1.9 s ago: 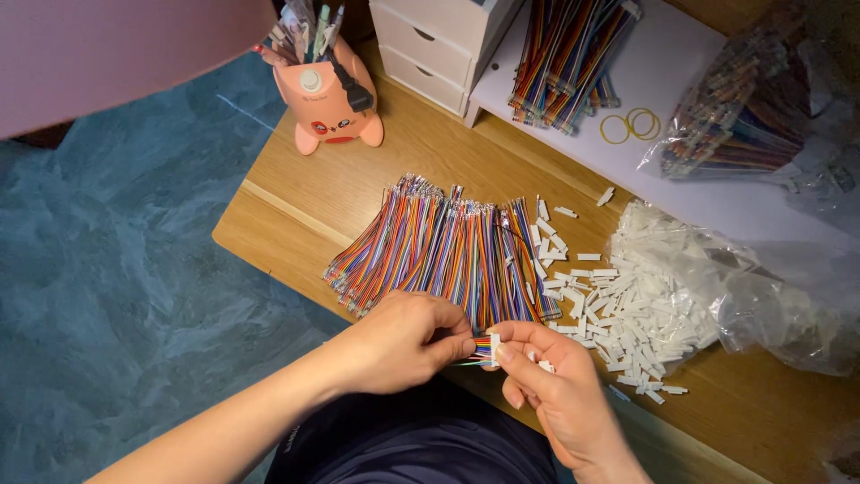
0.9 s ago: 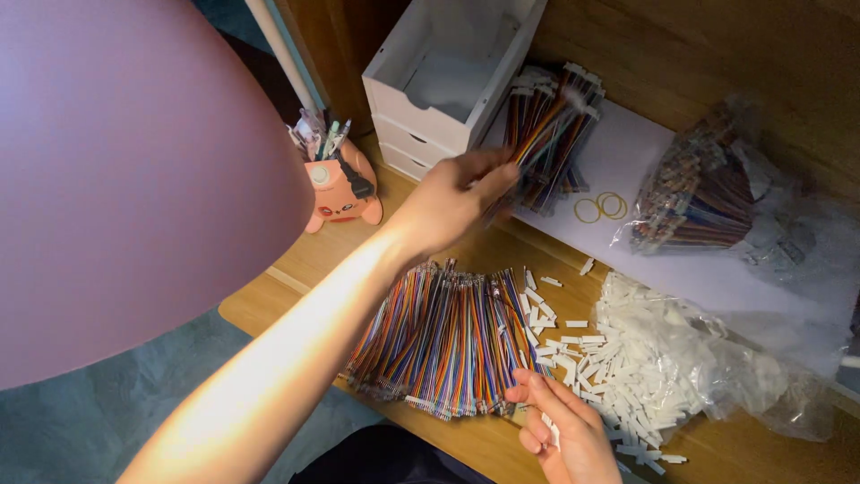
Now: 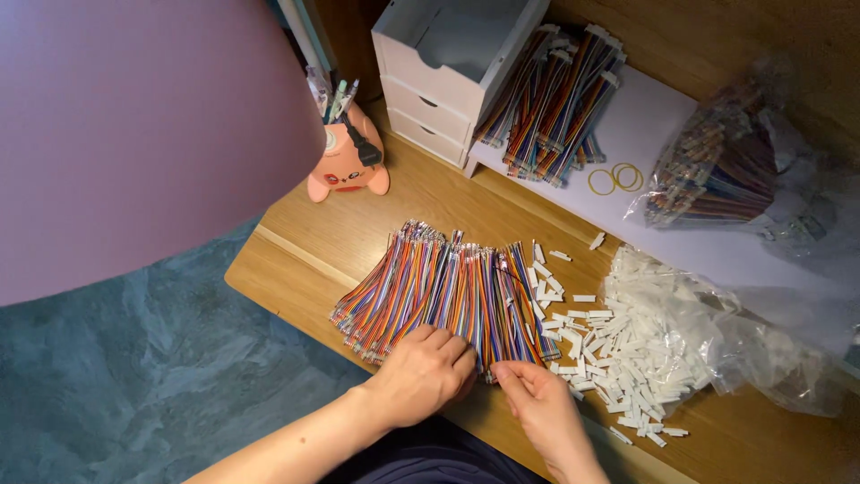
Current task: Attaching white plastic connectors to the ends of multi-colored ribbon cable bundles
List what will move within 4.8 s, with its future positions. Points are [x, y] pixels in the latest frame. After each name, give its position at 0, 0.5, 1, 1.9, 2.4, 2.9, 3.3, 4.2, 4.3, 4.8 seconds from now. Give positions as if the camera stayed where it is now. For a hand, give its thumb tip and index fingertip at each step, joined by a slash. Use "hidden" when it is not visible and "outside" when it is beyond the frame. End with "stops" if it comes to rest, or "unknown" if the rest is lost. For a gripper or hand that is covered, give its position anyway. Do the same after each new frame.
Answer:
rainbow ribbon cable: hidden [479, 352] [452, 349] [441, 412] [431, 415] [427, 414] [436, 389] [412, 407] [412, 408] [395, 408]
white plastic connector: hidden hidden hidden hidden hidden hidden hidden [512, 420] [508, 415] [484, 393]
left hand: [477, 365]/[457, 369] [483, 404]/[499, 413] [458, 300]/[472, 304] [499, 365]/[499, 381] [494, 368]/[501, 381] [484, 368]/[489, 385] [486, 347]/[497, 357] [465, 390]/[469, 406] [464, 393]/[471, 406] [459, 399]/[459, 415]
right hand: [499, 371]/[487, 373] [481, 408]/[489, 429] [464, 435]/[473, 454] [521, 344]/[483, 343] [513, 335]/[533, 409] [508, 339]/[475, 389] [502, 332]/[476, 333] [488, 372]/[462, 381] [483, 396]/[477, 377] [490, 400]/[483, 388]

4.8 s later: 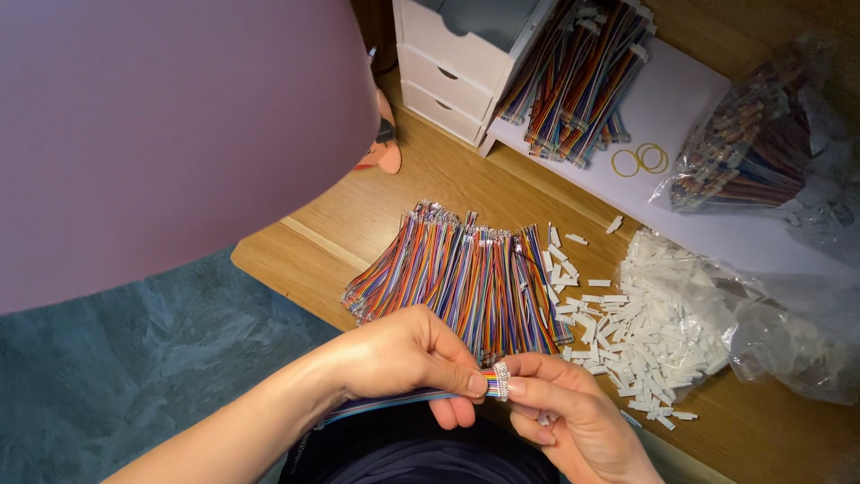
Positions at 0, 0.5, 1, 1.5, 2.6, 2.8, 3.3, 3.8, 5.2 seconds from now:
rainbow ribbon cable: [414, 395] [412, 395] [412, 397] [412, 399] [410, 404] [412, 404] [413, 405] [423, 403] [468, 393]
left hand: [484, 389]/[482, 404] [480, 390]/[474, 406] [483, 400]/[467, 411] [479, 404]/[466, 417] [482, 406]/[466, 419] [482, 406]/[466, 421] [486, 401]/[466, 418] [487, 402]/[468, 419] [476, 397]/[458, 423]
right hand: [509, 388]/[501, 375] [513, 390]/[503, 375] [514, 395]/[503, 387] [506, 399]/[499, 389] [506, 399]/[497, 394] [503, 401]/[497, 396] [508, 396]/[501, 388] [506, 399]/[502, 392] [490, 398]/[489, 392]

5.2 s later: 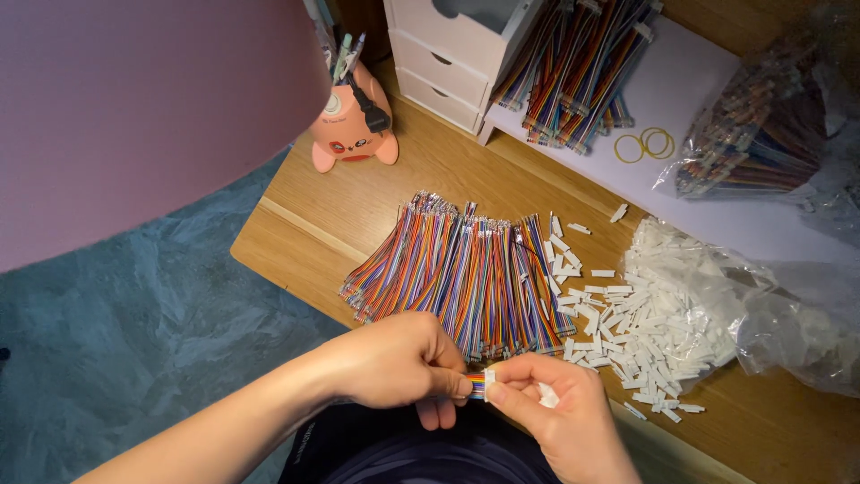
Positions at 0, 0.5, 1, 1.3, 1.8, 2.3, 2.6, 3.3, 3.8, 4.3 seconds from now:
rainbow ribbon cable: [464, 386] [469, 362] [462, 359] [407, 362] [478, 277] hidden hidden hidden hidden hidden
white plastic connector: [489, 384] [495, 363] [496, 360] [498, 360] [543, 265] hidden hidden hidden hidden hidden
rainbow ribbon cable: hidden hidden hidden hidden hidden hidden [485, 307] [471, 320] [456, 371] [451, 375]
left hand: [470, 391]/[452, 416] [487, 374]/[461, 394] [490, 372]/[480, 358] [491, 364]/[467, 373] [462, 275]/[457, 282] [459, 381]/[485, 317] [491, 367]/[474, 357] [473, 284]/[488, 284] [513, 316]/[518, 336] [507, 337]/[511, 350]
right hand: [487, 391]/[487, 384] [499, 370]/[493, 358] [499, 364]/[494, 358] [501, 362]/[497, 357] [566, 327]/[547, 322] [477, 361]/[491, 389] [487, 349]/[489, 384] [488, 399]/[483, 419] [529, 340]/[507, 369] [529, 317]/[492, 320]

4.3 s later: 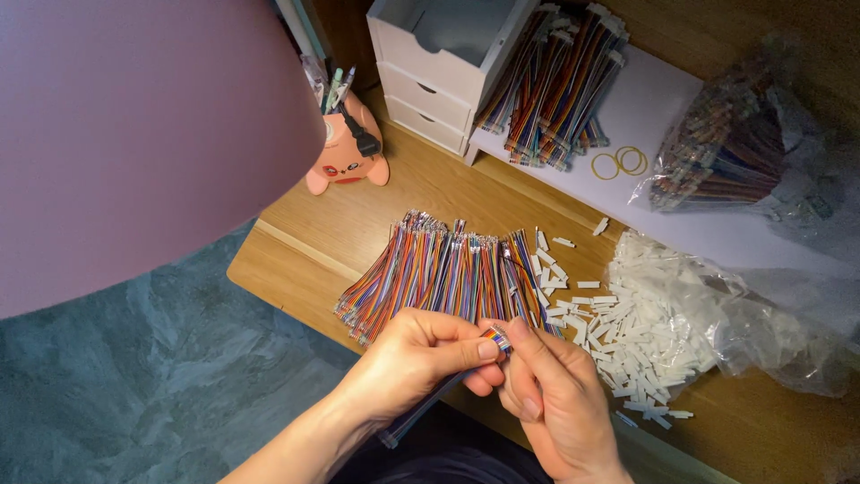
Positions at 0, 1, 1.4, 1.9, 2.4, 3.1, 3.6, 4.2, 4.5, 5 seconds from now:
rainbow ribbon cable: [443, 387] [419, 393] [418, 399] [399, 407] [397, 402] [464, 378] [460, 388] [459, 370] [463, 368] [541, 137]
white plastic connector: hidden [495, 367] [488, 376] [487, 387] [487, 389] [486, 377] [480, 388] [485, 372] [484, 370] [575, 85]
white plastic connector: hidden hidden [512, 386] hidden hidden [526, 388] [519, 395] [516, 378] [543, 361] [588, 335]
left hand: [495, 349]/[500, 362] [475, 376]/[474, 394] [475, 386]/[477, 403] [467, 403]/[463, 417] [466, 400]/[457, 414] [475, 390]/[453, 408] [462, 395]/[447, 415] [465, 377]/[438, 386] [470, 375]/[446, 386] [519, 189]/[505, 137]
right hand: [515, 329]/[481, 333] [502, 378]/[489, 325] [485, 400]/[477, 383] [491, 390]/[488, 385] [493, 393]/[483, 384] [485, 381]/[484, 372] [481, 393]/[478, 387] [487, 374]/[479, 367] [488, 369]/[480, 363] [588, 297]/[567, 295]

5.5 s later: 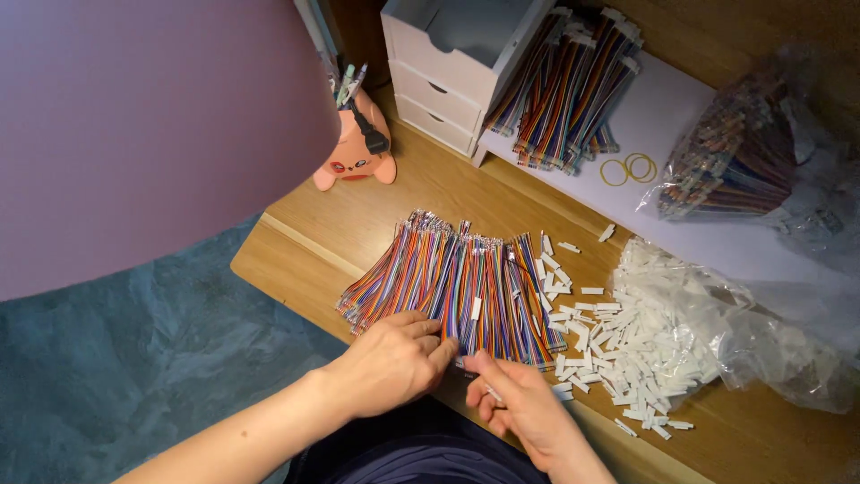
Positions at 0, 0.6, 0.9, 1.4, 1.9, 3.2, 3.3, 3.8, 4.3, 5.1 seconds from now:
rainbow ribbon cable: [457, 316] [470, 327] [450, 336] [449, 347] [438, 408] [416, 413] [402, 413] [397, 407] stops
white plastic connector: [493, 394] [520, 406] [514, 422] hidden hidden [487, 389] [491, 390] [492, 397] stops
left hand: [447, 360]/[444, 350] [491, 361]/[488, 383] [448, 269]/[462, 271] [453, 272]/[471, 272] [499, 356]/[505, 381] [472, 411]/[479, 427] [467, 412]/[471, 426] [469, 408]/[460, 424] [470, 403]/[459, 420] [473, 410]/[453, 425]
right hand: [479, 358]/[459, 368] [477, 397]/[474, 411] [467, 417]/[463, 430] [460, 427]/[451, 445] [519, 329]/[486, 346] [492, 401]/[484, 390] [494, 401]/[491, 388] [497, 404]/[482, 387] stops

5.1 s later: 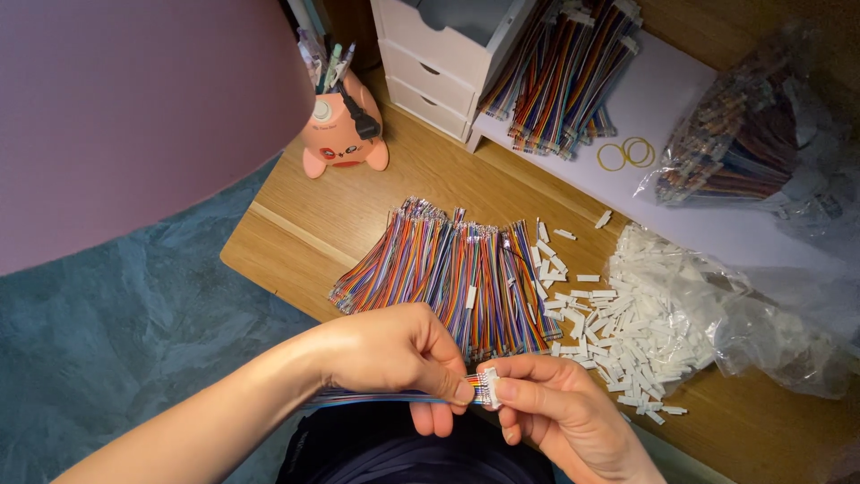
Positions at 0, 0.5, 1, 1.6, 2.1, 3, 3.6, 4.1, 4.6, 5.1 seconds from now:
rainbow ribbon cable: [396, 397] [396, 396] [398, 393] [398, 390] [415, 394] [446, 364] [403, 357] [452, 301] [601, 44] [601, 44]
white plastic connector: [490, 389] [488, 386] [488, 384] [488, 381] [489, 379] [480, 366] [493, 355] [519, 294] outside outside
left hand: [471, 401]/[451, 416] [471, 400]/[452, 413] [475, 395]/[450, 406] [467, 373]/[453, 401] [471, 372]/[459, 406] [470, 369]/[438, 380] [479, 365]/[454, 371] [445, 310]/[438, 305] [504, 224]/[503, 170] [452, 300]/[455, 276]
right hand: [499, 390]/[481, 374] [494, 390]/[483, 372] [490, 388]/[485, 380] [487, 385]/[483, 379] [491, 381]/[486, 371] [483, 368]/[478, 362] [496, 358]/[491, 353] [564, 331]/[556, 323] [552, 250]/[586, 213] [543, 251]/[545, 239]

